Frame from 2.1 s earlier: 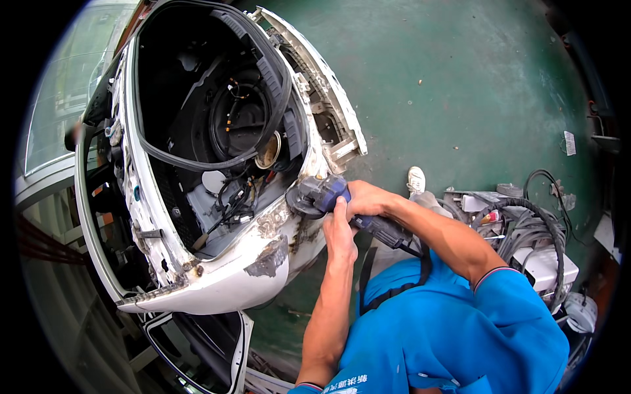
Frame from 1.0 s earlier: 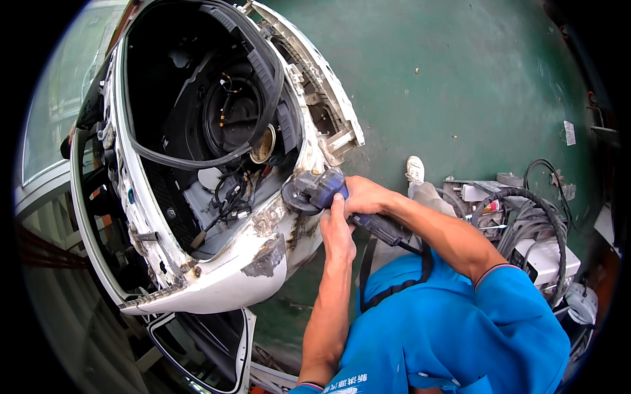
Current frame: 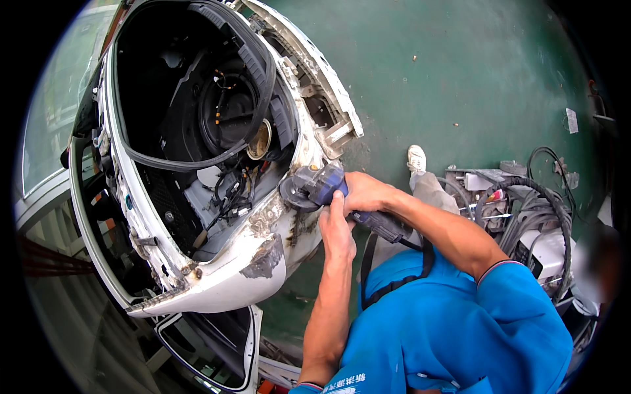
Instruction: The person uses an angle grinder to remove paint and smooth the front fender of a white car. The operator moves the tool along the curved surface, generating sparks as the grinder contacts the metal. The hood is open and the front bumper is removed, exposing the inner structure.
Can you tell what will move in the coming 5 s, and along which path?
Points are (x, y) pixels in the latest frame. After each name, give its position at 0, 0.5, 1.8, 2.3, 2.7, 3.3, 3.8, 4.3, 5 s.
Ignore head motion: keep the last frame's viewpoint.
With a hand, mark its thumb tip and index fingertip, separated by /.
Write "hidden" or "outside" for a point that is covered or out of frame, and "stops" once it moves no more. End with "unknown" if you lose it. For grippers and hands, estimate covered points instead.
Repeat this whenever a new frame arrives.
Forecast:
blue and grey corded angle grinder: (336, 192) (362, 197) (360, 200) (350, 197) (342, 188) (336, 188) (328, 192) (323, 190) (322, 190)
left hand: (334, 193)/(344, 190) (355, 198)/(362, 196) (348, 198)/(350, 185) (340, 202)/(336, 186) (337, 194)/(333, 181) (329, 193)/(327, 179) (325, 199)/(327, 182) (319, 198)/(324, 181) (312, 201)/(319, 187)
right hand: (339, 214)/(338, 196) (353, 209)/(352, 194) (374, 211)/(371, 200) (370, 208)/(364, 190) (367, 196)/(358, 180) (359, 200)/(353, 186) (344, 201)/(341, 190) (337, 203)/(336, 193) (329, 208)/(328, 199)

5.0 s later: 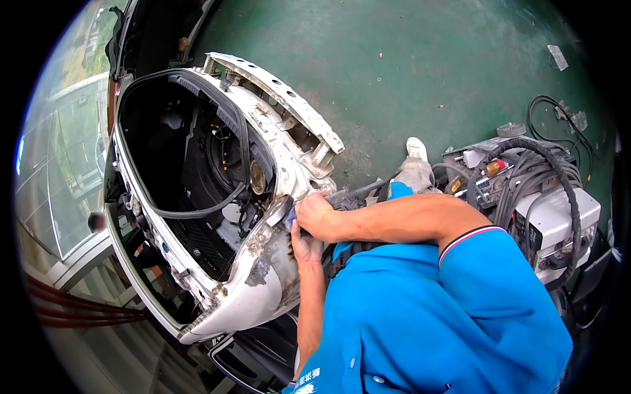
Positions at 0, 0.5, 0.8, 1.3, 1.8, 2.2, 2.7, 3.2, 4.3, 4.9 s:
blue and grey corded angle grinder: (303, 210) (302, 210) (302, 208) (321, 206) (320, 201) (314, 196) (313, 191) (314, 185) (314, 152) (294, 143)
left hand: (294, 221)/(304, 207) (291, 222)/(303, 208) (290, 222)/(301, 207) (314, 214)/(322, 204) (308, 203)/(314, 196) (302, 199)/(312, 187) (297, 197)/(306, 184) (301, 188)/(310, 175) (318, 153)/(330, 140) (291, 138)/(300, 128)
right hand: (310, 224)/(310, 216) (306, 223)/(307, 218) (305, 223)/(305, 216) (330, 219)/(328, 213) (328, 210)/(324, 195) (320, 205)/(315, 190) (309, 199)/(311, 190) (313, 198)/(315, 188) (331, 168)/(328, 142) (310, 132)/(292, 129)

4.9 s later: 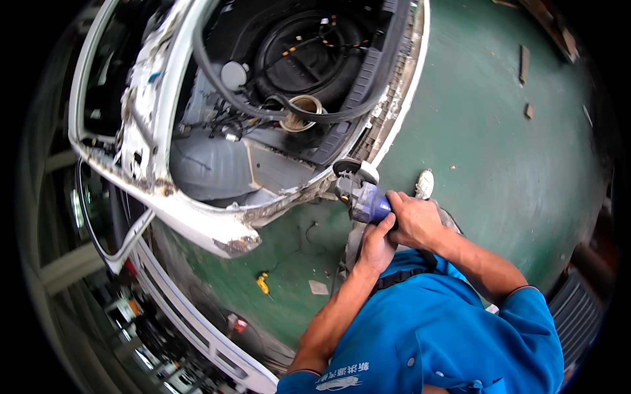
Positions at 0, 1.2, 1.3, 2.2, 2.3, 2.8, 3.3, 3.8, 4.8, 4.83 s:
blue and grey corded angle grinder: (381, 209) (348, 203) (348, 203) (321, 204) (321, 206) (319, 205) (323, 212) (327, 212) (321, 222) (321, 223)
left hand: (389, 216)/(395, 204) (362, 207)/(354, 193) (364, 208)/(357, 196) (356, 207)/(324, 202) (353, 210)/(321, 205) (352, 209)/(323, 201) (353, 218)/(327, 203) (358, 220)/(333, 208) (337, 230)/(320, 215) (337, 231)/(320, 214)
right hand: (397, 227)/(395, 203) (368, 214)/(354, 187) (369, 216)/(355, 188) (328, 220)/(324, 206) (327, 220)/(323, 206) (325, 222)/(322, 207) (325, 229)/(324, 207) (325, 230)/(332, 209) (315, 241)/(319, 229) (315, 241)/(319, 229)

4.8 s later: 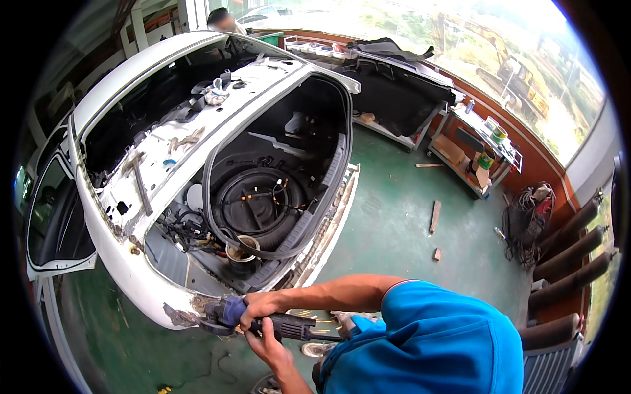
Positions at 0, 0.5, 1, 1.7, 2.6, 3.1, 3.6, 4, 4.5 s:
left hand: (263, 321)/(250, 313) (270, 318)/(256, 312) (276, 308)/(256, 307) (271, 308)/(251, 303) (275, 312)/(259, 307) (266, 312)/(250, 305) (267, 315)/(248, 307) (273, 314)/(259, 306) (266, 320)/(248, 310)
right hand: (245, 328)/(247, 325) (251, 324)/(253, 323) (250, 312)/(252, 309) (246, 315)/(249, 308) (253, 316)/(255, 312) (244, 317)/(250, 307) (243, 319)/(249, 310) (250, 317)/(253, 314) (241, 323)/(248, 313)

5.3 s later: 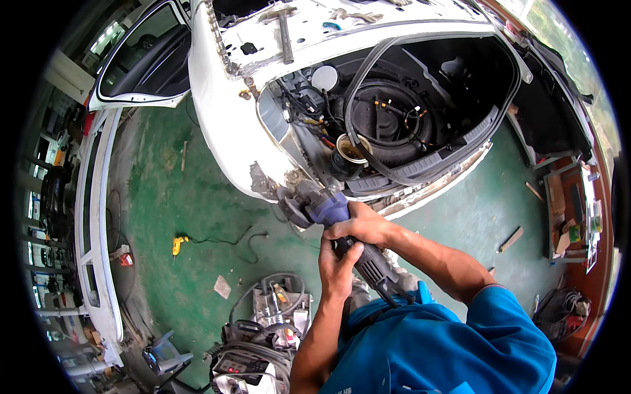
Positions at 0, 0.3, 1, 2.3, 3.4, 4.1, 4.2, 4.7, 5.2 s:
blue and grey corded angle grinder: (336, 223) (335, 219) (337, 220) (343, 213) (349, 219) (338, 215) stops
left hand: (359, 247)/(345, 225) (358, 245)/(346, 224) (358, 247)/(345, 226) (369, 232)/(351, 214) (371, 241)/(349, 221) (352, 244)/(342, 212) stops
right hand: (329, 235)/(334, 222) (330, 234)/(333, 221) (332, 235)/(335, 224) (338, 226)/(337, 215) (345, 228)/(342, 220) (334, 224)/(338, 214) stops

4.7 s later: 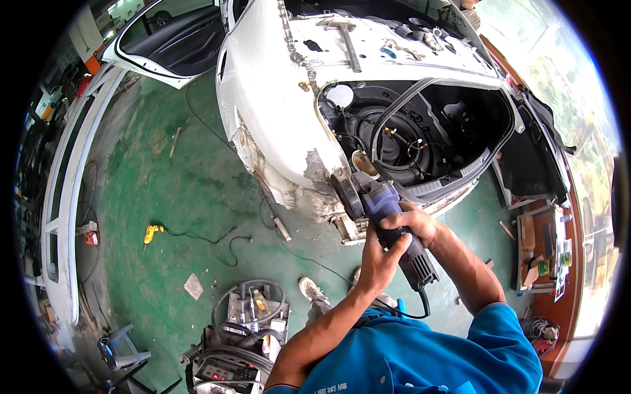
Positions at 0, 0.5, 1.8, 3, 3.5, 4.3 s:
blue and grey corded angle grinder: (386, 212) (389, 210) (385, 202) (384, 197) (391, 206) (386, 197)
left hand: (407, 235)/(390, 211) (409, 234)/(392, 210) (409, 225)/(390, 203) (402, 219)/(391, 198) (406, 226)/(394, 207) (404, 213)/(390, 196)
right hand: (384, 221)/(377, 216) (386, 219)/(378, 217) (382, 208)/(373, 207) (381, 203)/(371, 204) (386, 210)/(375, 212) (382, 198)/(371, 205)

